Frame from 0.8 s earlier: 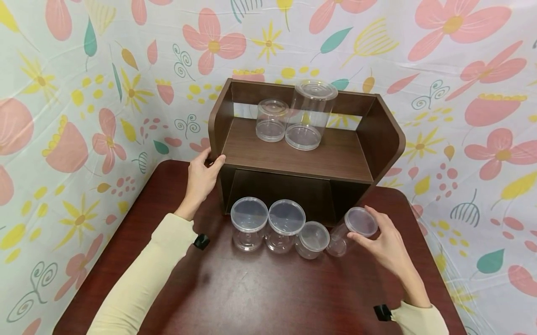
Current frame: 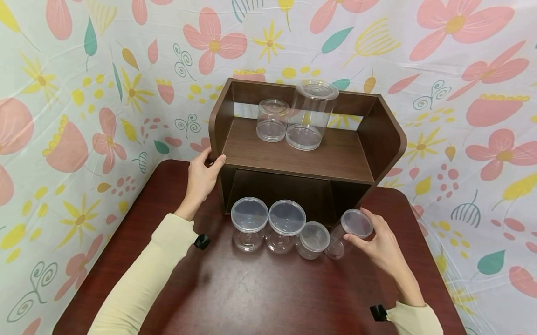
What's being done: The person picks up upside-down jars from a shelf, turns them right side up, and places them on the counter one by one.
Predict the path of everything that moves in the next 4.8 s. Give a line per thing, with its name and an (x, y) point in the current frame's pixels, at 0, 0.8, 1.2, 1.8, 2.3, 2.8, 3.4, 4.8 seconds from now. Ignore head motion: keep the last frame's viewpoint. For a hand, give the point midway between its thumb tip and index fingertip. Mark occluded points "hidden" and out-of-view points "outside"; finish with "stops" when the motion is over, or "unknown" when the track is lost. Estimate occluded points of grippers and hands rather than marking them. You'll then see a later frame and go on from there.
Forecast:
large tall clear jar: (310, 115) (310, 115) (310, 115) (310, 115) (310, 115) (310, 114) (310, 114) (339, 123)
right hand: (361, 224) (375, 200) (379, 164) (366, 116) (350, 98) (333, 89) (331, 87) (373, 98)

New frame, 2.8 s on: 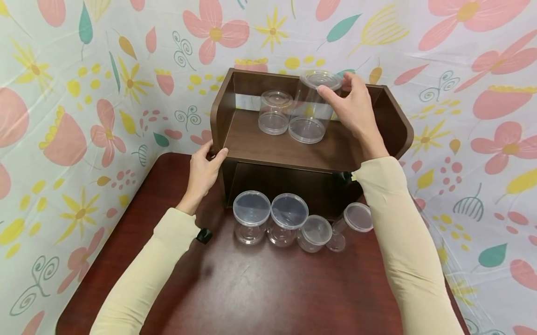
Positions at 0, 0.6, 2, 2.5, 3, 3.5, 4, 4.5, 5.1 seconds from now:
large tall clear jar: (314, 107) (314, 106) (344, 116) (359, 133) (369, 157) (366, 173) (351, 186) (336, 192) (319, 196)
left hand: (234, 144) (233, 144) (233, 144) (234, 144) (234, 144) (234, 144) (234, 145) (217, 147) (234, 174)
right hand: (339, 81) (336, 79) (380, 90) (400, 110) (418, 137) (419, 161) (403, 177) (387, 185) (368, 189)

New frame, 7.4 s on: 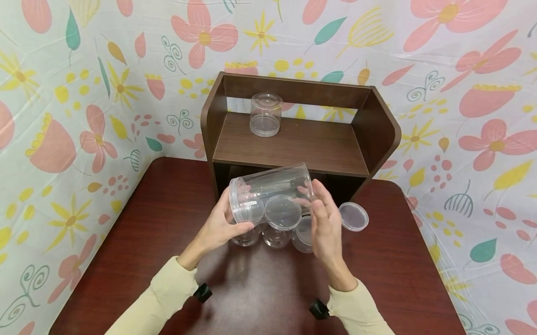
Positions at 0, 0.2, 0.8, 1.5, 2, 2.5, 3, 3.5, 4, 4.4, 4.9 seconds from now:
large tall clear jar: (271, 195) (265, 194) (247, 190) (216, 182) (200, 178) (188, 180) (194, 192) (200, 206) (205, 212) (207, 214) (210, 215)
left hand: (257, 201) (248, 198) (226, 191) (193, 179) (181, 171) (177, 171) (189, 182) (199, 196) (205, 202) (209, 204) (213, 205)
right hand: (323, 188) (346, 181) (390, 167) (377, 167) stops

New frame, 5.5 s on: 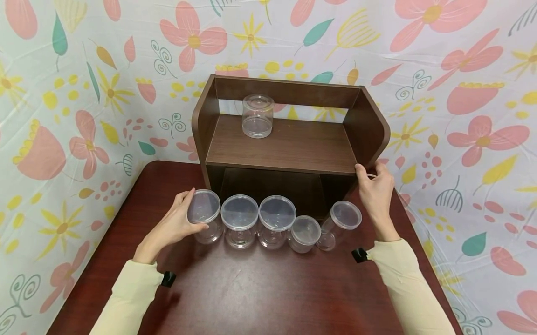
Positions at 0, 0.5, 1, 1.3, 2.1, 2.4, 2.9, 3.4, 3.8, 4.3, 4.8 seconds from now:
short clear jar: (258, 116) (258, 116) (258, 116) (258, 116) (258, 116) (258, 116) (258, 116) (258, 116) (258, 115) (257, 121) (253, 130)
left hand: (209, 207) (209, 208) (207, 187) (218, 171) (253, 121) (257, 107) (261, 99) (264, 100) (265, 101) (263, 103) (258, 112)

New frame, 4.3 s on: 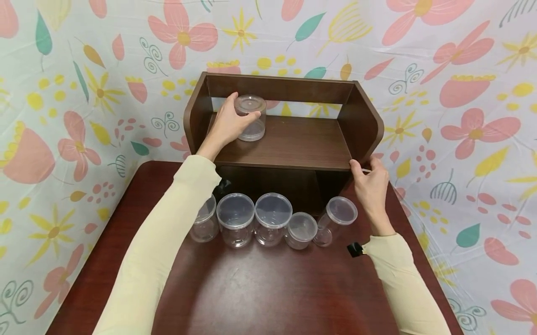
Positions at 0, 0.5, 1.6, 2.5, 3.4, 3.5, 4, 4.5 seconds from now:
short clear jar: (250, 118) (247, 128) (239, 151) (240, 174) (258, 187) (260, 188) (267, 192) (274, 199)
left hand: (256, 101) (251, 109) (238, 134) (234, 160) (251, 175) (252, 175) (258, 180) (266, 187)
right hand: (365, 161) (364, 161) (362, 159) (364, 163) (365, 175) (363, 177) (339, 190) (308, 206)

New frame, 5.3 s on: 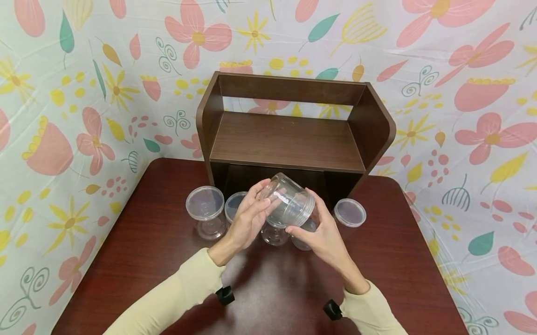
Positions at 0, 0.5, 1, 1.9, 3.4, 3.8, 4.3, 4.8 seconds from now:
short clear jar: (287, 201) (296, 202) (311, 198) (343, 193) (417, 197) (404, 207) (387, 217) (374, 225)
left hand: (279, 191) (277, 190) (261, 180) (215, 162) (216, 144) (221, 148) stops
right hand: (306, 209) (312, 208) (330, 204) (367, 196) (439, 195) (422, 203) (400, 214) (387, 222)

